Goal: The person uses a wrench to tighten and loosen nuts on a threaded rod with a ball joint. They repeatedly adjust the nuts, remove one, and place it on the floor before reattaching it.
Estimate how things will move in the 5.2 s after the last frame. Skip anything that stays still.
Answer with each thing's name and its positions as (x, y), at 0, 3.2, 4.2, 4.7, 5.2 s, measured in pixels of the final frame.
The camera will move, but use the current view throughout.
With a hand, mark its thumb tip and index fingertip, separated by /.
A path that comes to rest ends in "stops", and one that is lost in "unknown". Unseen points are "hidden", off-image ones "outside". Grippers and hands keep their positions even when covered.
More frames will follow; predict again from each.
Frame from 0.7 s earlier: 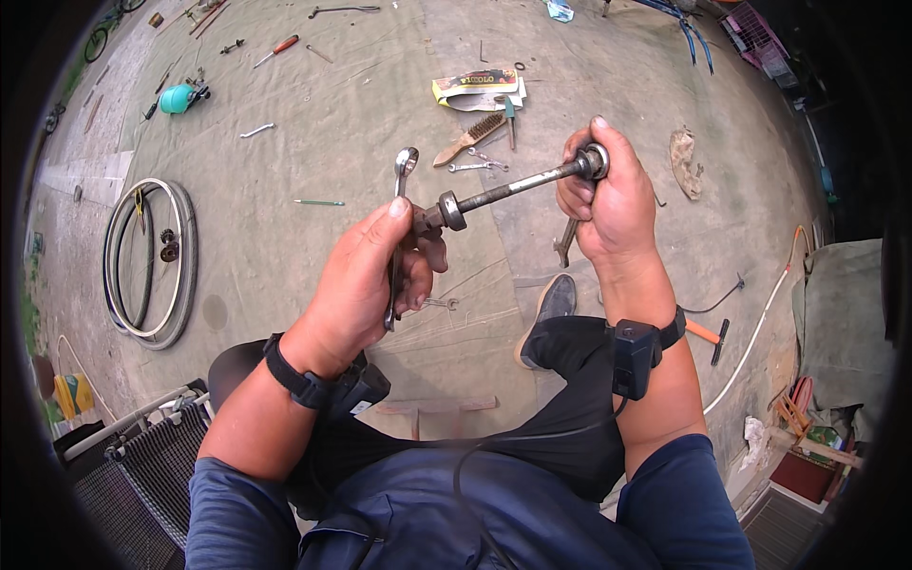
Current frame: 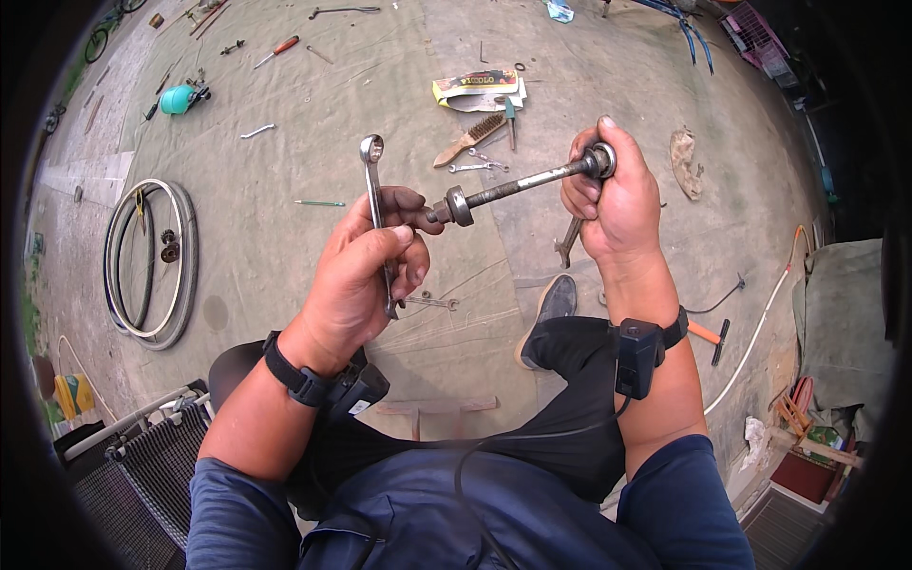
threaded axle rod: (519, 185) (511, 189) (507, 189) (495, 197) (492, 206)
shiny combination wrench: (379, 225) (395, 217) (395, 215) (384, 242) (384, 246)
darker combination wrench: (576, 221) (572, 226) (573, 227) (558, 183) (555, 195)
round metal bearing cup: (459, 207) (443, 214) (439, 214) (410, 219) (407, 221)
left hand: (406, 217)/(420, 209) (426, 227)/(424, 226) (422, 213)/(425, 222) (383, 199)/(410, 231) (383, 197)/(411, 235)
right hand: (608, 119)/(581, 152) (599, 122)/(570, 154) (595, 126)/(569, 153) (549, 201)/(534, 166) (544, 219)/(525, 177)

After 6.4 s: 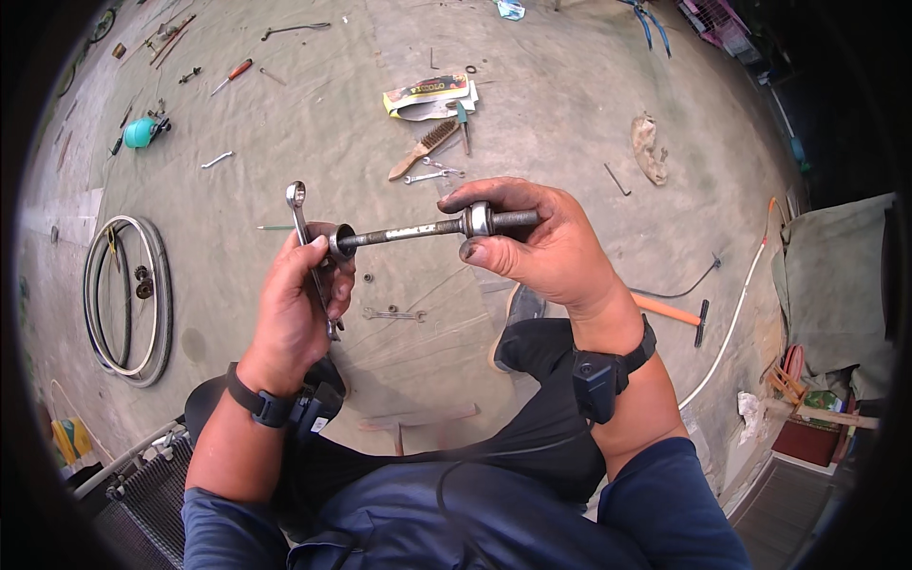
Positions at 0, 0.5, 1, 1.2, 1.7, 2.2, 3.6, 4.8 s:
threaded axle rod: (420, 231) (417, 272) (414, 277) (413, 277) (417, 276) (426, 263) (444, 251) (447, 232)
shiny combination wrench: (311, 259) (285, 260) (280, 260) (280, 260) (285, 259) (297, 260) (333, 290) (318, 267)
darker combination wrench: (479, 221) (491, 283) (485, 291) (482, 291) (483, 287) (486, 267) (500, 240) (521, 255)
round metal bearing cup: (342, 242) (324, 261) (320, 261) (321, 260) (326, 260) (337, 255) (354, 271) (366, 253)
left hand: (317, 237)/(335, 238) (295, 259)/(312, 239) (293, 261)/(310, 240) (293, 261)/(309, 239) (298, 260)/(313, 240) (309, 247)/(327, 246) (323, 240)/(352, 285) (343, 255)/(356, 255)
right hand: (463, 255)/(449, 207) (477, 333)/(454, 270) (471, 338)/(449, 279) (470, 340)/(447, 277) (472, 336)/(450, 274) (473, 318)/(456, 250) (482, 270)/(469, 224) (509, 218)/(491, 201)

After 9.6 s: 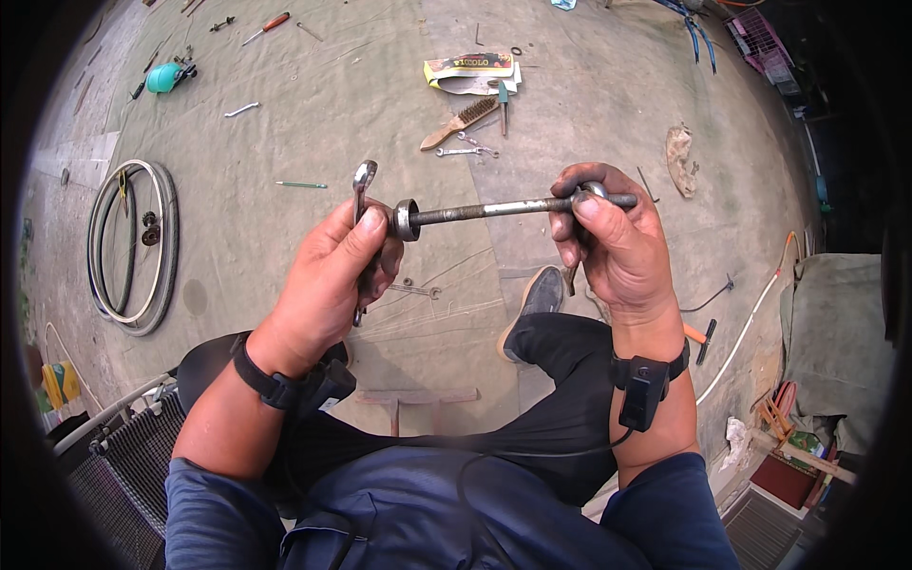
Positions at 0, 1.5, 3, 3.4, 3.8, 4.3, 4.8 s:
threaded axle rod: (507, 208) (511, 204) (509, 204) (510, 205) (519, 202) (527, 196) (534, 172)
round metal bearing cup: (408, 219) (409, 215) (407, 215) (401, 221) (396, 216) (384, 220) (384, 221)
dark cone nut: hidden (390, 218) (388, 218) (381, 218) (374, 218) (367, 217) (365, 218)
left hand: (382, 213)/(394, 226) (376, 209)/(394, 217) (371, 205)/(396, 222) (373, 208)/(390, 228) (366, 205)/(385, 228) (351, 226)/(382, 210) (349, 220)/(386, 219)

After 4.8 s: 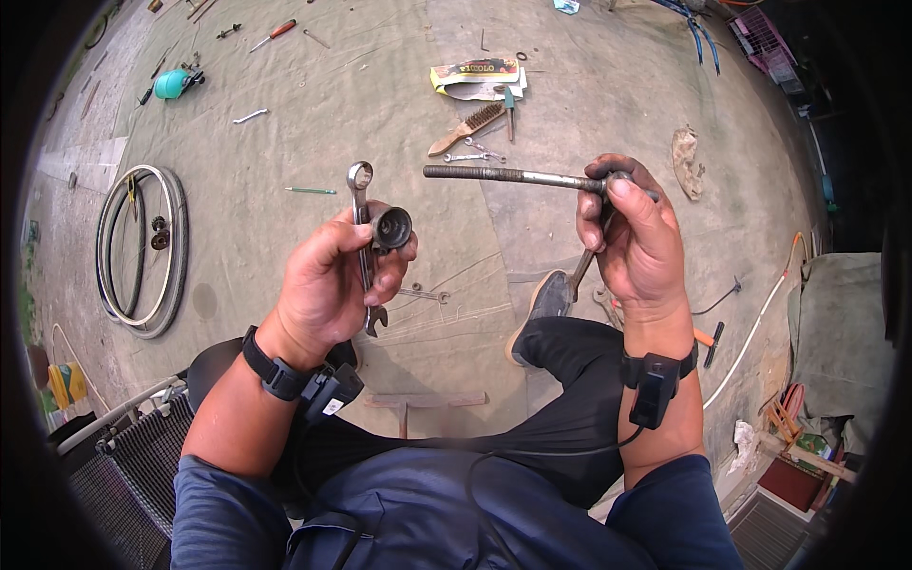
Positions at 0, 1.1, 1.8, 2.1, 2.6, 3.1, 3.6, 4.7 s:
threaded axle rod: (539, 178) (436, 217) (449, 205) (445, 205) (448, 213) (448, 213) (519, 173) (558, 165)
shiny combination wrench: (365, 245) (389, 264) (391, 252) (396, 255) (391, 262) (398, 269) (376, 256) (354, 239)
darker combination wrench: (590, 248) (499, 273) (504, 272) (511, 261) (517, 263) (503, 265) (556, 249) (575, 191)
round metal bearing cup: (393, 227) (458, 249) (467, 245) (463, 250) (461, 253) (457, 257) (419, 238) (361, 245)
dark cone nut: (375, 224) (433, 253) (440, 252) (446, 254) (444, 255) hidden hidden hidden
left hand: (359, 226)/(395, 225) (420, 255)/(429, 247) (443, 270)/(443, 247) (447, 269)/(450, 246) (437, 258)/(448, 247) (437, 251)/(450, 255) (406, 226)/(412, 236) (365, 240)/(361, 244)
right hand: (612, 183)/(590, 165) (457, 276)/(452, 218) (467, 277)/(463, 214) (459, 278)/(460, 220) (455, 285)/(457, 228) (445, 286)/(454, 227) (515, 197)/(524, 175) (578, 172)/(590, 165)

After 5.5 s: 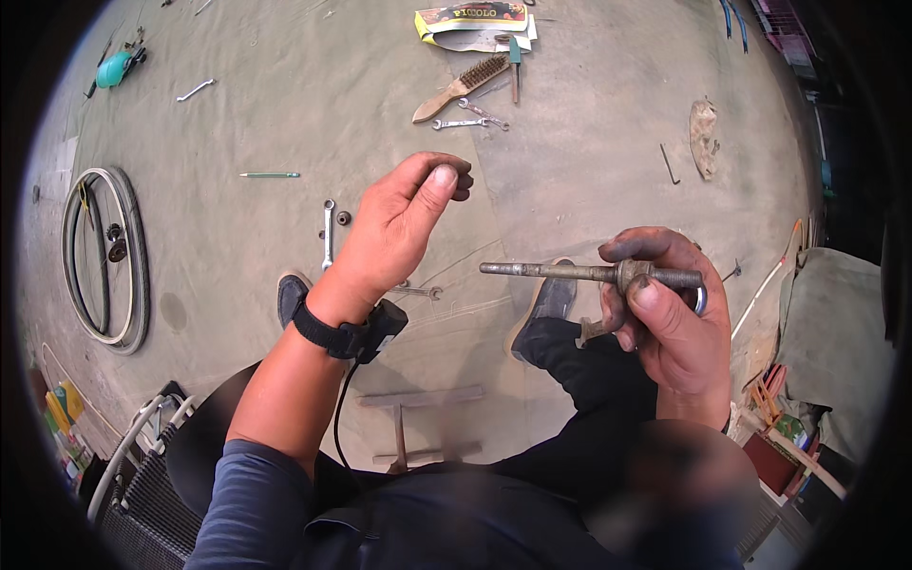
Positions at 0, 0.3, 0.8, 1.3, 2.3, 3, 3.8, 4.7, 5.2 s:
threaded axle rod: (587, 272) (604, 333) (515, 393) (487, 380) (468, 344) (445, 346) (437, 358) (407, 347) (405, 344)
darker combination wrench: (634, 316) (638, 387) (617, 413) (587, 408) (582, 390) (584, 379) (568, 359) (570, 365) (584, 359)
left hand: (444, 181)/(453, 178) (573, 364)/(577, 323) (496, 405)/(496, 383) (475, 394)/(474, 370) (473, 370)/(468, 352) (464, 368)/(459, 351) (478, 374)/(464, 365) (441, 340)/(440, 349) (439, 349)/(448, 344)
right hand: (637, 286)/(608, 247) (654, 331)/(610, 293) (575, 412)/(554, 346) (542, 397)/(520, 333) (600, 304)/(551, 273) (551, 328)/(531, 278) (491, 365)/(508, 351) (493, 368)/(515, 355) (510, 355)/(508, 344)

